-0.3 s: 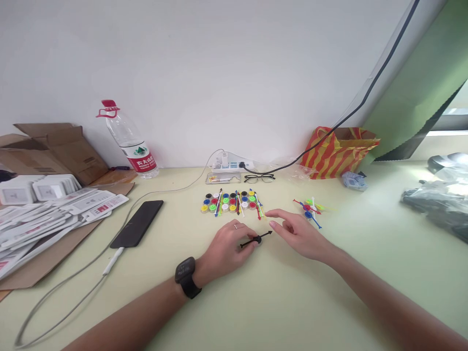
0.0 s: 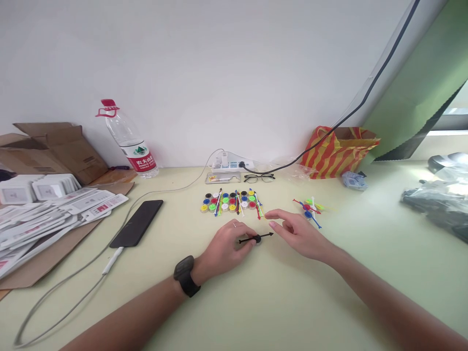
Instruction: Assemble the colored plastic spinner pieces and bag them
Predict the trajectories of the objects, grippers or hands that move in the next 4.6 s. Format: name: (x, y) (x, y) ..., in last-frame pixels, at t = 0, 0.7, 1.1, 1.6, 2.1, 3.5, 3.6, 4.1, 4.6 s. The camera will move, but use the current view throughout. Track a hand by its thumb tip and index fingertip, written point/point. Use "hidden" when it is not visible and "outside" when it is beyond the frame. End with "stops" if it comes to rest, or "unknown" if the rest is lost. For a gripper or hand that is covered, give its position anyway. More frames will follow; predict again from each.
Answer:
left hand: (254, 243)/(259, 240) (256, 243)/(259, 239) (256, 244)/(253, 242) (243, 223)/(244, 212) (246, 227)/(247, 221) stops
right hand: (271, 224)/(265, 221) (263, 241)/(266, 247) (261, 242)/(259, 242) (276, 213)/(267, 219) (268, 227)/(266, 229) (263, 247)/(255, 241) (263, 248)/(255, 242) (263, 248)/(256, 244) (264, 249)/(257, 245)

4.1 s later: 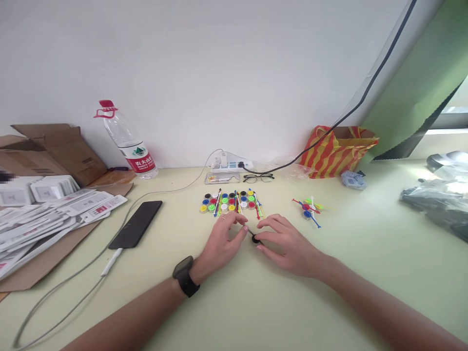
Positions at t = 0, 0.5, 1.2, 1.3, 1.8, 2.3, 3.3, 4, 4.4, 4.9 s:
black arrow spinner: (255, 239) (255, 239) (273, 228) (282, 222) (293, 213) stops
clear plastic bag: (298, 173) (298, 173) (298, 173) (298, 173) (298, 173) (280, 167) (259, 192) (252, 192) (254, 200) (252, 188)
left hand: (246, 227)/(247, 224) (246, 227)/(247, 224) (245, 226)/(247, 225) (244, 226)/(246, 225) (248, 229)/(248, 232) (248, 222)/(242, 236) (249, 178)/(244, 186) (240, 182)/(234, 189) (251, 180)/(244, 189) (222, 167)/(220, 153)
right hand: (262, 248)/(256, 244) (263, 249)/(257, 245) (275, 233)/(275, 238) (285, 226)/(284, 230) (286, 198)/(283, 194) (277, 164)/(276, 163) (265, 183)/(264, 180) (268, 174)/(267, 176) (255, 190)/(249, 173) (268, 176)/(260, 162)

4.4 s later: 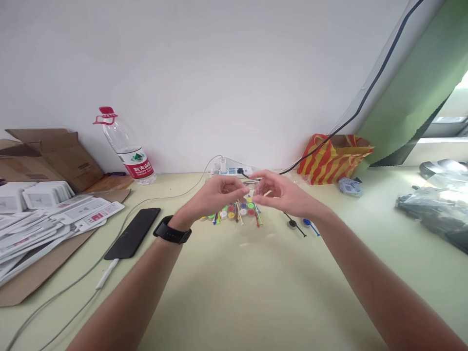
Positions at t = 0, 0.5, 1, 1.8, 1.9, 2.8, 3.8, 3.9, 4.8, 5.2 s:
black arrow spinner: (293, 223) (293, 223) (293, 223) (293, 223) (293, 223) (293, 223) (296, 224) (296, 223) (293, 175) (293, 168)
clear plastic bag: (256, 214) (254, 201) (290, 220) (278, 219) (287, 219) (290, 210) (260, 224) (259, 224) (258, 214) (260, 213)
left hand: (252, 192)/(245, 199) (224, 176)/(221, 163) (278, 234)/(278, 238) (280, 240)/(288, 218) (272, 277)/(294, 232) (261, 199)/(262, 203) (246, 217)/(257, 210) (249, 216)/(252, 213) (247, 197)/(257, 198) (246, 199)/(253, 202)
right hand: (256, 201)/(250, 183) (269, 187)/(261, 172) (264, 197)/(249, 187) (300, 227)/(250, 206) (286, 239)/(244, 210) (291, 179)/(272, 179) (308, 232)/(309, 225) (311, 233)/(309, 226) (301, 173)/(301, 177) (313, 154)/(300, 149)

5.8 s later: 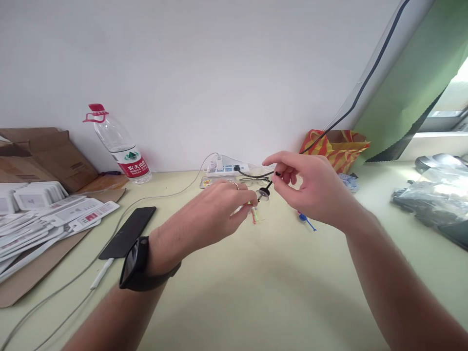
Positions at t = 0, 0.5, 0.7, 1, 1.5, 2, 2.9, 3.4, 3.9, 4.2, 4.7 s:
black arrow spinner: (264, 192) (261, 210) (247, 233) (240, 235) (237, 248) (234, 260) (250, 242) (249, 241) (253, 232) stops
blue arrow spinner: (303, 217) (303, 217) (303, 217) (303, 217) (303, 217) (300, 214) (293, 172) hidden hidden hidden (254, 231)
clear plastic bag: (254, 214) (253, 221) (249, 228) (245, 226) (244, 236) (242, 246) (252, 230) (251, 230) (253, 219) stops
right hand: (277, 181)/(264, 171) (272, 193)/(258, 193) (270, 195)/(257, 194) (283, 185)/(281, 189) (297, 212)/(299, 210) (295, 207)/(300, 206) (312, 162)/(314, 165) (295, 173)/(304, 178) (293, 168)/(304, 174) (271, 184)/(277, 191) (285, 184)/(282, 187)

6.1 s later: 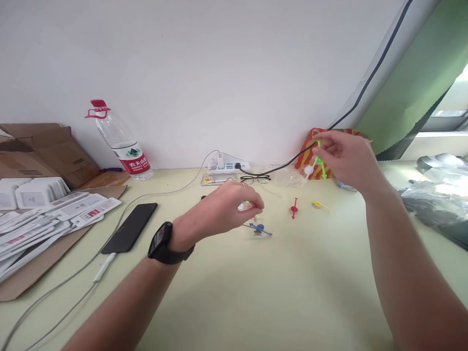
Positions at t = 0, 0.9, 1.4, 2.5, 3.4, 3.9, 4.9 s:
green arrow spinner: (320, 161) (262, 162) (267, 177) (267, 221) (268, 219) (261, 219) (266, 219)
red arrow spinner: (294, 209) (294, 209) (294, 209) (291, 184) (252, 216) (248, 220) (254, 219)
yellow arrow spinner: (318, 205) (318, 205) (318, 205) (318, 205) (318, 205) (318, 205) (268, 198)
white arrow spinner: (309, 171) (281, 202) (259, 227) (256, 225) hidden hidden hidden
right hand: (314, 152)/(312, 146) (267, 173)/(252, 170) (268, 170)/(268, 172) (293, 170)/(294, 167) (258, 194)/(253, 195) (311, 196)/(309, 192) (262, 191)/(265, 199)

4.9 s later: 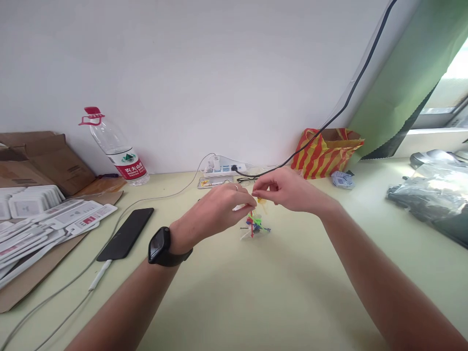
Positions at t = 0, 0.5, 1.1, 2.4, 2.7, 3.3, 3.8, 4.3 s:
blue arrow spinner: (257, 228) (257, 230) (249, 254) (240, 290) (244, 294) (247, 267) (249, 270) (249, 270)
green arrow spinner: (257, 222) (257, 225) (244, 248) (240, 278) (243, 281) (245, 257) (246, 262) (246, 263)
red arrow spinner: (249, 221) (250, 224) (236, 244) (230, 280) (233, 284) (240, 256) stops
yellow arrow spinner: (261, 201) (259, 214) (252, 241) (248, 270) (252, 273) (253, 251) (253, 255) (254, 256)
clear plastic bag: (254, 223) (254, 224) (246, 240) (238, 278) (240, 279) (243, 256) stops
left hand: (251, 207)/(258, 211) (249, 206)/(253, 209) (253, 255)/(253, 214) (244, 253)/(241, 243) (239, 259)/(240, 246) (241, 236)/(238, 237) (242, 235)/(241, 227) (234, 227)/(236, 222)
right hand: (256, 194)/(259, 202) (263, 207)/(265, 211) (259, 220)/(257, 221) (247, 253)/(246, 242) (257, 254)/(253, 244) (255, 230)/(255, 224) (254, 236)/(258, 232) (260, 226)/(256, 223)

